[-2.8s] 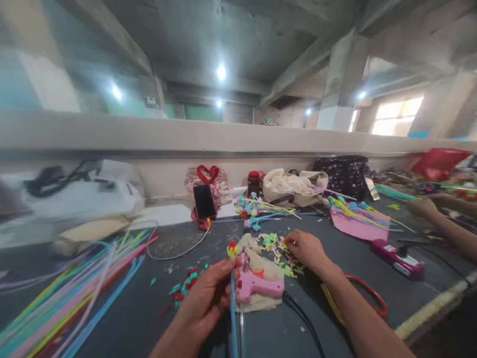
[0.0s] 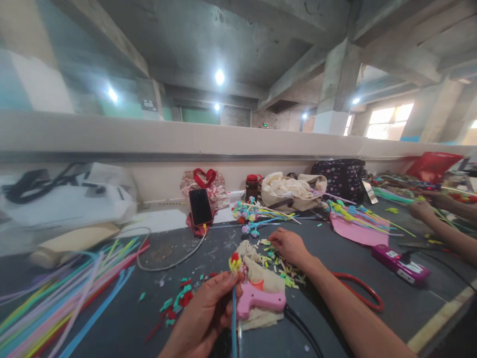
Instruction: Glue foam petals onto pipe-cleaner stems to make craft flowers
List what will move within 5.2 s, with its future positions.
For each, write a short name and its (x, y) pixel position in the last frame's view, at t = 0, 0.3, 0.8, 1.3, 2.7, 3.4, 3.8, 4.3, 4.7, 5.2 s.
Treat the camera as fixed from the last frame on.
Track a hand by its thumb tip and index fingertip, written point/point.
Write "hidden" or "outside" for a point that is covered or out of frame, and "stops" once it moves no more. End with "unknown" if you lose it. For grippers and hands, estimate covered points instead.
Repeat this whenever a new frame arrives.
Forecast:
scissors with red and yellow handles: (337, 288) (337, 288) (337, 288) (337, 288) (356, 291) (351, 288) stops
left hand: (241, 275)/(242, 282) (241, 278)/(241, 283) (241, 276)/(241, 285) (242, 276)/(242, 284) (242, 276)/(241, 283) (243, 275)/(242, 292) (243, 274)/(242, 290) (244, 277)/(241, 293) (244, 276)/(242, 294) (242, 276)/(242, 290)
right hand: (274, 243)/(270, 245) (289, 255)/(285, 258) (281, 250)/(280, 255) (280, 254)/(274, 253) (318, 274)/(312, 273) (306, 248)/(298, 250) (295, 246)/(293, 250) (296, 246)/(289, 244) (297, 249)/(290, 246) (301, 252)/(291, 252)

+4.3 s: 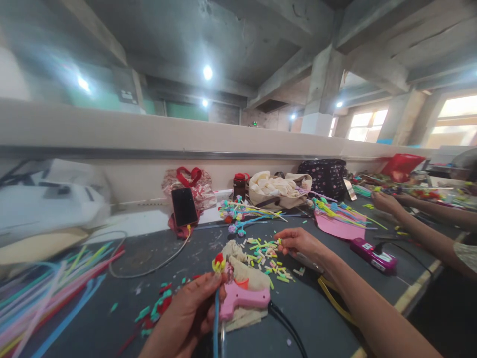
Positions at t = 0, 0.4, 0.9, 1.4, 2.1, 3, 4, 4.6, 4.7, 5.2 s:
blue pipe-cleaner stem with yellow and red flower head: (218, 293) (217, 294) (217, 294) (218, 294) (218, 295) (220, 297) (226, 300) (224, 297) stops
left hand: (227, 278)/(224, 295) (227, 277)/(224, 296) (225, 278)/(226, 291) (227, 278)/(224, 296) (225, 278)/(227, 288) (225, 280)/(230, 284) (230, 277)/(232, 291) (227, 278)/(233, 290) (228, 277)/(232, 290) (226, 275)/(224, 298)
right hand: (281, 244)/(275, 242) (283, 246)/(276, 244) (286, 249)/(277, 250) (285, 254)/(277, 259) (258, 240)/(258, 236) (258, 253)/(256, 252) (240, 275)/(237, 280) (241, 255)/(236, 262) (244, 254)/(241, 263) (234, 274)/(235, 278)

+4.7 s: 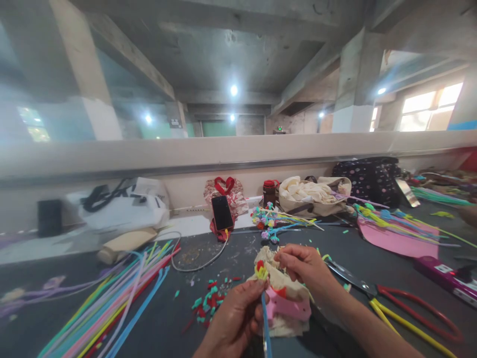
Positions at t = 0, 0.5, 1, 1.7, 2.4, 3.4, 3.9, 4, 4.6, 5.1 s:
left hand: (266, 280)/(271, 294) (264, 278)/(264, 300) (266, 280)/(267, 302) (269, 281)/(269, 301) (272, 285)/(270, 304) (270, 284)/(269, 304) stops
right hand: (279, 259)/(277, 268) (271, 278)/(273, 282) (270, 279)/(273, 284) (308, 253)/(307, 260) (323, 248)/(317, 251) (295, 250)/(289, 253) (315, 271)/(309, 275) (308, 267)/(303, 271) (300, 266)/(297, 269) (304, 257)/(299, 258)

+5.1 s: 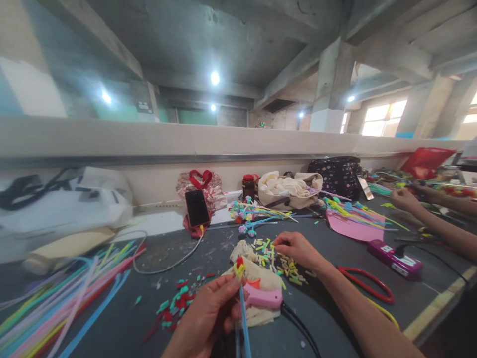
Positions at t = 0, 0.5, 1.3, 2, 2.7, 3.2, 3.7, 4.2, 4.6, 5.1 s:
blue pipe-cleaner stem with yellow and red flower head: (242, 295) (239, 296) (233, 298) (178, 318) (220, 309) (221, 305) (218, 296) stops
pink hot glue gun: (258, 296) (258, 296) (258, 296) (258, 296) (249, 294) (268, 257) (267, 254) (257, 270) stops
left hand: (241, 278)/(241, 295) (240, 277)/(245, 293) (234, 275)/(233, 282) (181, 279)/(180, 282) (223, 281)/(222, 284) (226, 281)/(223, 285) (219, 274)/(222, 283) (216, 279)/(216, 281) stops
right hand: (278, 249)/(274, 250) (267, 260)/(269, 264) (239, 270)/(237, 277) (228, 262)/(232, 270) (261, 301)/(256, 293) (270, 261)/(264, 270) (270, 261)/(257, 274) (258, 286)/(251, 302) (256, 285)/(255, 302) (253, 285)/(256, 303)

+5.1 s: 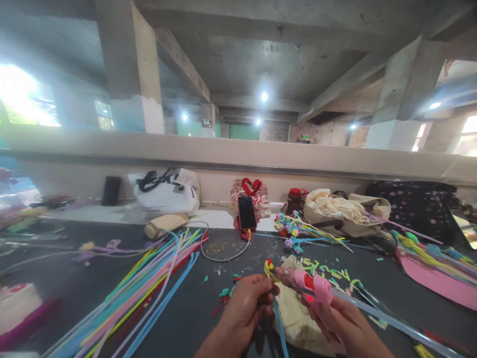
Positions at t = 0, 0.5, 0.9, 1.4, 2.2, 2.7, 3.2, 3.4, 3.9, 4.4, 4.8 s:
blue pipe-cleaner stem with yellow and red flower head: (275, 298) (274, 298) (272, 297) (273, 298) (267, 292) (274, 296) (277, 303) (278, 303) (274, 306) (277, 314) (277, 315)
pink hot glue gun: (311, 286) (311, 288) (309, 289) (309, 290) (295, 305) (299, 314) stops
left hand: (275, 283)/(272, 286) (275, 281)/(273, 287) (275, 281)/(272, 287) (275, 281)/(272, 286) (272, 277)/(271, 287) (279, 279)/(279, 301) (281, 283)/(283, 301) (282, 289)/(283, 300) (282, 288)/(284, 305) (288, 299)/(289, 322) (287, 300)/(286, 326)
right hand: (313, 301)/(312, 322) (316, 303)/(309, 317) (314, 304)/(306, 320) (315, 306)/(301, 312) (308, 311)/(303, 304) (280, 283)/(281, 291) (284, 280)/(283, 280) (288, 285)/(284, 283) (294, 286)/(290, 290) (292, 291)/(289, 297) (290, 290)/(288, 297)

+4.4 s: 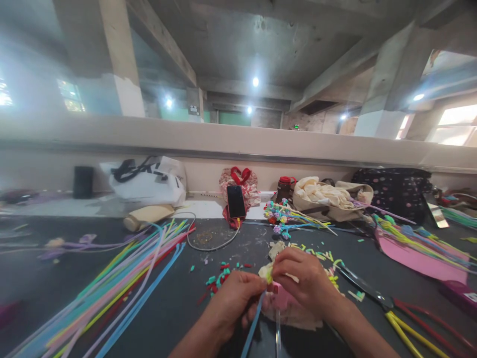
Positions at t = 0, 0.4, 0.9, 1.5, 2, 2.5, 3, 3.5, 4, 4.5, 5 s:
left hand: (273, 283)/(273, 305) (272, 285)/(270, 308) (274, 282)/(265, 307) (272, 282)/(267, 299) (267, 275)/(269, 286) (270, 280)/(266, 297) (268, 284)/(265, 300) (268, 277)/(265, 289) (266, 273)/(266, 278) (254, 262)/(249, 285) (280, 285)/(277, 307)
right hand: (277, 276)/(274, 281) (275, 275)/(273, 281) (273, 277)/(273, 287) (283, 270)/(273, 266) (280, 261)/(275, 257) (277, 274)/(271, 277) (276, 273)/(269, 277) (273, 262)/(264, 257) (274, 257)/(268, 263) (272, 258)/(268, 270) (279, 249)/(271, 262)

